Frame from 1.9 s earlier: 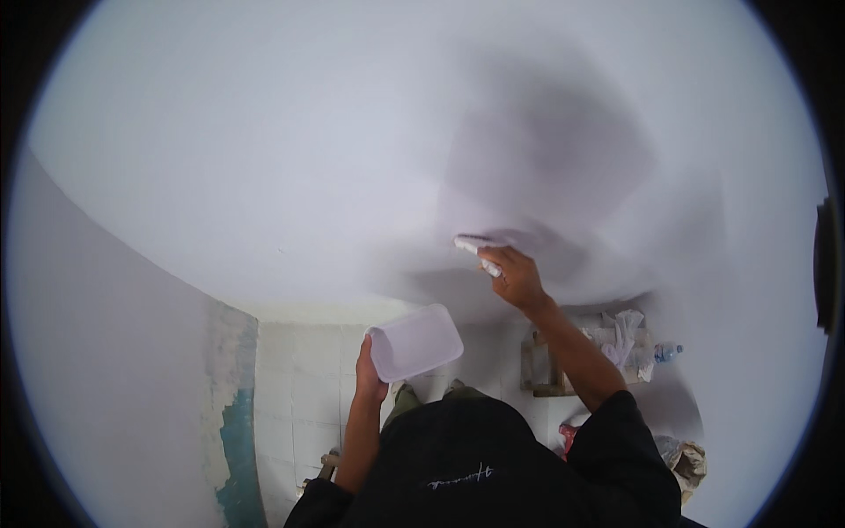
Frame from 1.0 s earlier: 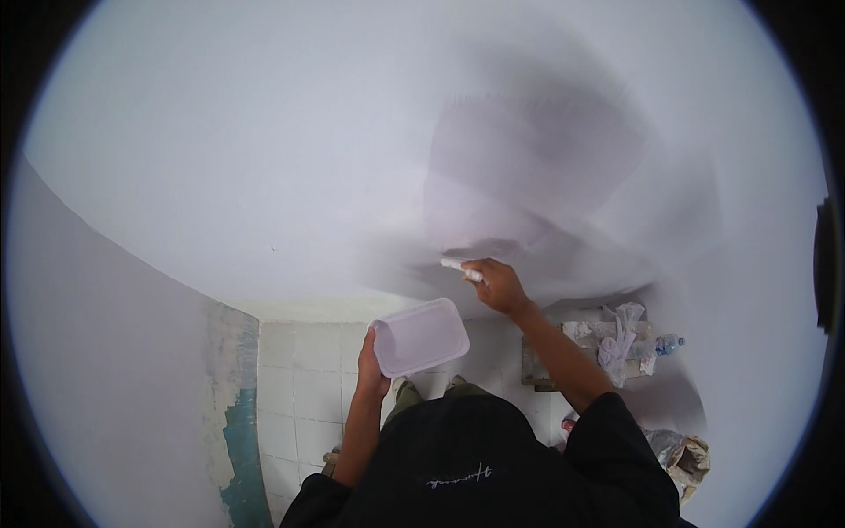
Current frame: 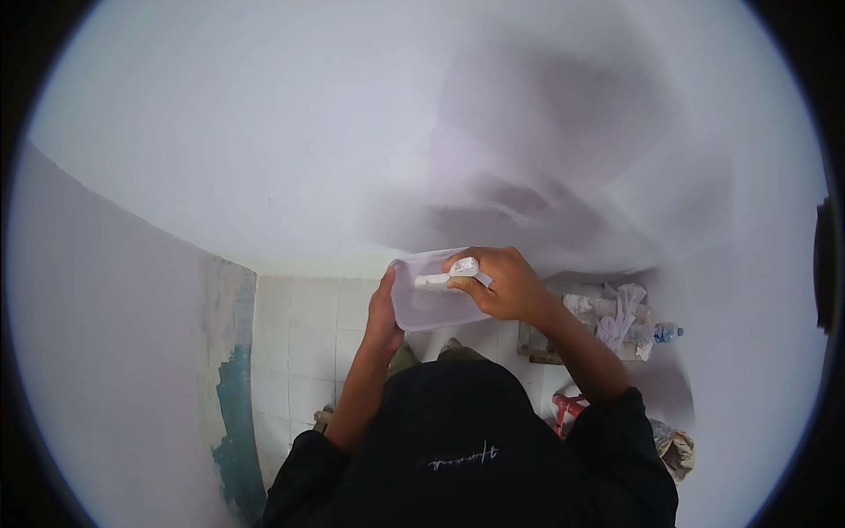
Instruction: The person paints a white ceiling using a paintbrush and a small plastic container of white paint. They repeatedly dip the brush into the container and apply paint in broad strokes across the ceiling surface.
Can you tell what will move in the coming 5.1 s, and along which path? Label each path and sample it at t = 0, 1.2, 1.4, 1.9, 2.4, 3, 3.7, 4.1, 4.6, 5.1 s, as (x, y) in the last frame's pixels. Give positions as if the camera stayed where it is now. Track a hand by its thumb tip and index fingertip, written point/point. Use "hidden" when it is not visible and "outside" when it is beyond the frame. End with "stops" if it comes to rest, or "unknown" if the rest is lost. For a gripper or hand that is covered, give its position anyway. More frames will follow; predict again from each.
white paintbrush: (446, 276) (447, 268) (454, 262) (454, 260) (440, 137) (383, 170) (400, 217) (400, 106) (409, 212) (390, 162)
small plastic paint container: (440, 292) (438, 297) (435, 298) (427, 300) (383, 304) (346, 294) (360, 298) (362, 289) (361, 294) (352, 293)
left hand: (389, 268)/(411, 265) (385, 273)/(408, 268) (383, 273)/(405, 266) (372, 278)/(397, 269) (327, 302)/(348, 287) (294, 292)/(318, 279) (307, 297)/(331, 285) (311, 285)/(334, 273) (309, 292)/(331, 281) (300, 290)/(322, 279)
right hand: (453, 282)/(450, 270) (460, 273)/(456, 262) (469, 262)/(463, 253) (481, 234)/(473, 230) (453, 176)/(458, 152) (409, 190)/(386, 173) (404, 245)/(396, 244) (414, 136)/(401, 116) (409, 252)/(403, 247) (405, 177)/(393, 162)

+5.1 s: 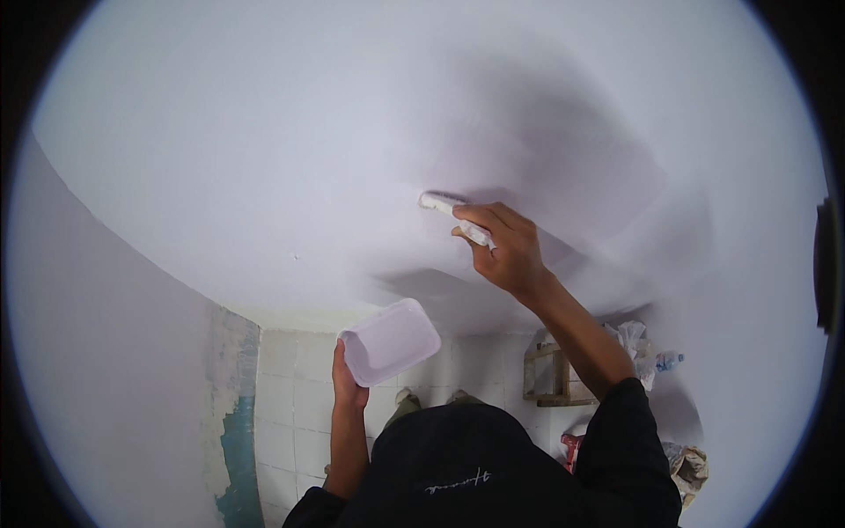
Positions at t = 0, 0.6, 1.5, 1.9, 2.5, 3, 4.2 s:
white paintbrush: (456, 214) (441, 254) (478, 203) (464, 257) (488, 185) (404, 228) (385, 248)
small plastic paint container: (389, 342) (392, 347) (409, 343) (420, 343) (420, 342) (383, 341) (378, 341)
left hand: (338, 340)/(357, 329) (341, 345)/(361, 333) (357, 340)/(377, 329) (367, 340)/(385, 329) (368, 340)/(386, 329) (331, 338)/(352, 327) (326, 336)/(347, 327)
right hand: (467, 228)/(461, 214) (440, 287)/(436, 284) (472, 253)/(472, 251) (465, 288)/(463, 290) (498, 215)/(491, 200) (409, 270)/(400, 266) (391, 274)/(382, 262)

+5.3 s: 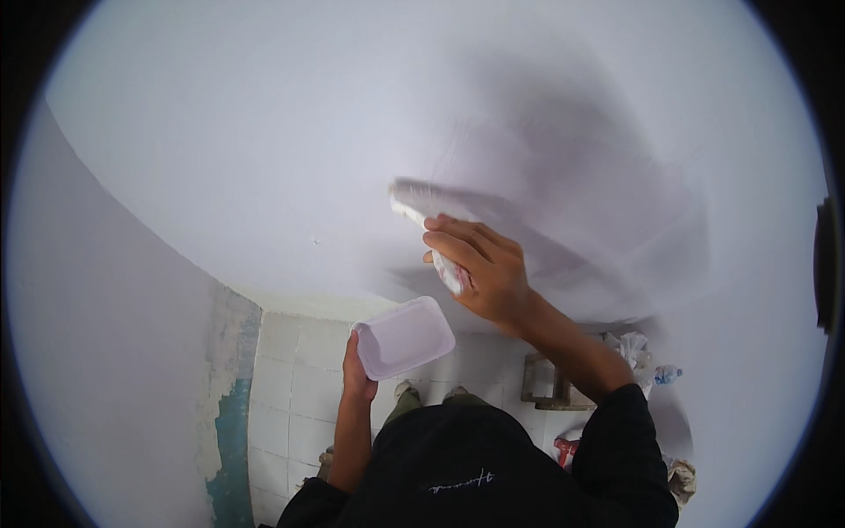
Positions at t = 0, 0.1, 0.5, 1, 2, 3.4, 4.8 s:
white paintbrush: (430, 223) (432, 196) (416, 235) (431, 192) (425, 215) (411, 150) (388, 196)
right hand: (433, 265)/(433, 247) (425, 242)/(427, 230) (417, 273)/(411, 270) (447, 216)/(435, 197) (430, 237)/(424, 217) (425, 178)/(410, 159) (386, 245)/(373, 237)

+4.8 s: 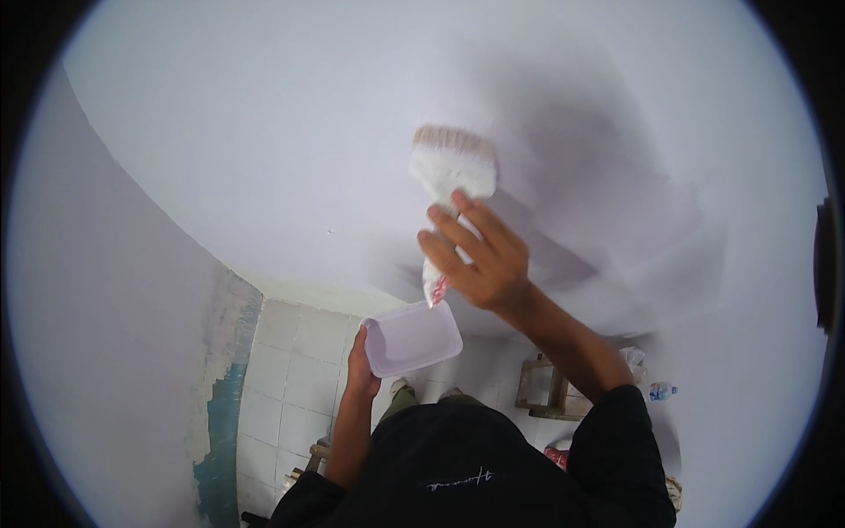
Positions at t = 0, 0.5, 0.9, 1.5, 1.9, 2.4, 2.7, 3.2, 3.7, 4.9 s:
white paintbrush: (448, 197) (452, 217) (482, 169) (459, 254) (475, 266) (490, 353) (504, 351) (515, 357) (522, 353) (533, 365)
small plastic paint container: (412, 338) (420, 338) (416, 339) (417, 340) (422, 342) (476, 359) (481, 361) (488, 364) (485, 368) (497, 371)
left hand: (362, 327)/(382, 320) (370, 327)/(389, 321) (365, 327)/(384, 320) (367, 328)/(386, 321) (369, 325)/(389, 320) (434, 337)/(446, 333) unknown
right hand: (438, 244)/(431, 235) (459, 238)/(450, 222) (472, 214)/(465, 204) (462, 280)/(458, 268) (483, 289)/(482, 269) (496, 360)/(492, 347) (509, 357)/(505, 345) (525, 366)/(520, 354) (536, 349)/(530, 345) (552, 357)/(547, 349)

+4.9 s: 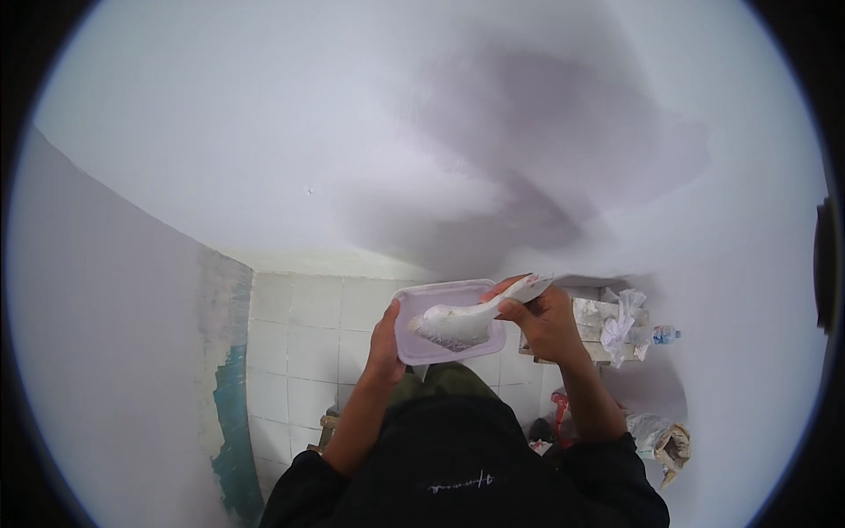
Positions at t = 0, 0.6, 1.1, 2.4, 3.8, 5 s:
white paintbrush: (475, 315) (466, 306) (474, 264) (472, 232) (452, 214) (470, 192)
small plastic paint container: (449, 322) (438, 321) (426, 314) (414, 346) (420, 344) (425, 344)
left hand: (392, 301)/(415, 296) (386, 308)/(405, 301) (377, 299)/(396, 294) (366, 330)/(387, 329) (369, 330)/(390, 328) (376, 334)/(396, 329)
right hand: (497, 305)/(493, 295) (491, 300)/(487, 290) (498, 274)/(504, 253) (466, 272)/(475, 261) (448, 250)/(448, 243) (463, 227)/(463, 220)

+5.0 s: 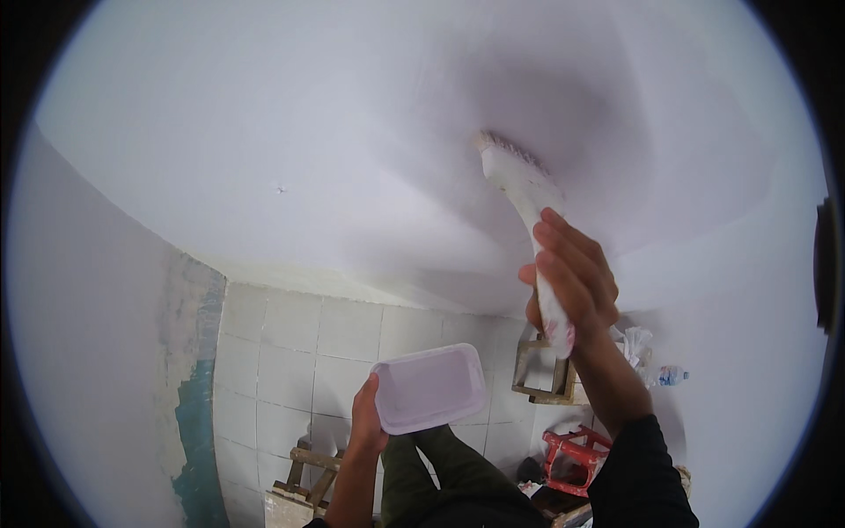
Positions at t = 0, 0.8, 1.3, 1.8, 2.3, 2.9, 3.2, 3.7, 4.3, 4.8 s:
white paintbrush: (533, 211) (464, 242) (535, 201) (445, 255) (503, 208) (450, 254) (418, 239) (491, 233) (563, 224) (474, 271)
small plastic paint container: (429, 388) (430, 389) (434, 385) (433, 386) (436, 387) (425, 382) (416, 382) (414, 383) (408, 383) hidden
left hand: (371, 374)/(394, 367) (373, 374)/(395, 369) (374, 369)/(397, 363) (374, 370)/(396, 364) (376, 369)/(399, 363) (362, 362)/(385, 356) (356, 368)/(378, 362) (356, 362)/(380, 358) (346, 360)/(373, 355) unknown
right hand: (515, 259)/(526, 252) (476, 270)/(473, 253) (512, 260)/(529, 255) (445, 282)/(445, 269) (510, 242)/(516, 216) (446, 294)/(436, 292) (431, 266)/(420, 248) (466, 307)/(466, 306) (550, 277)/(556, 261) (471, 306)/(466, 300)

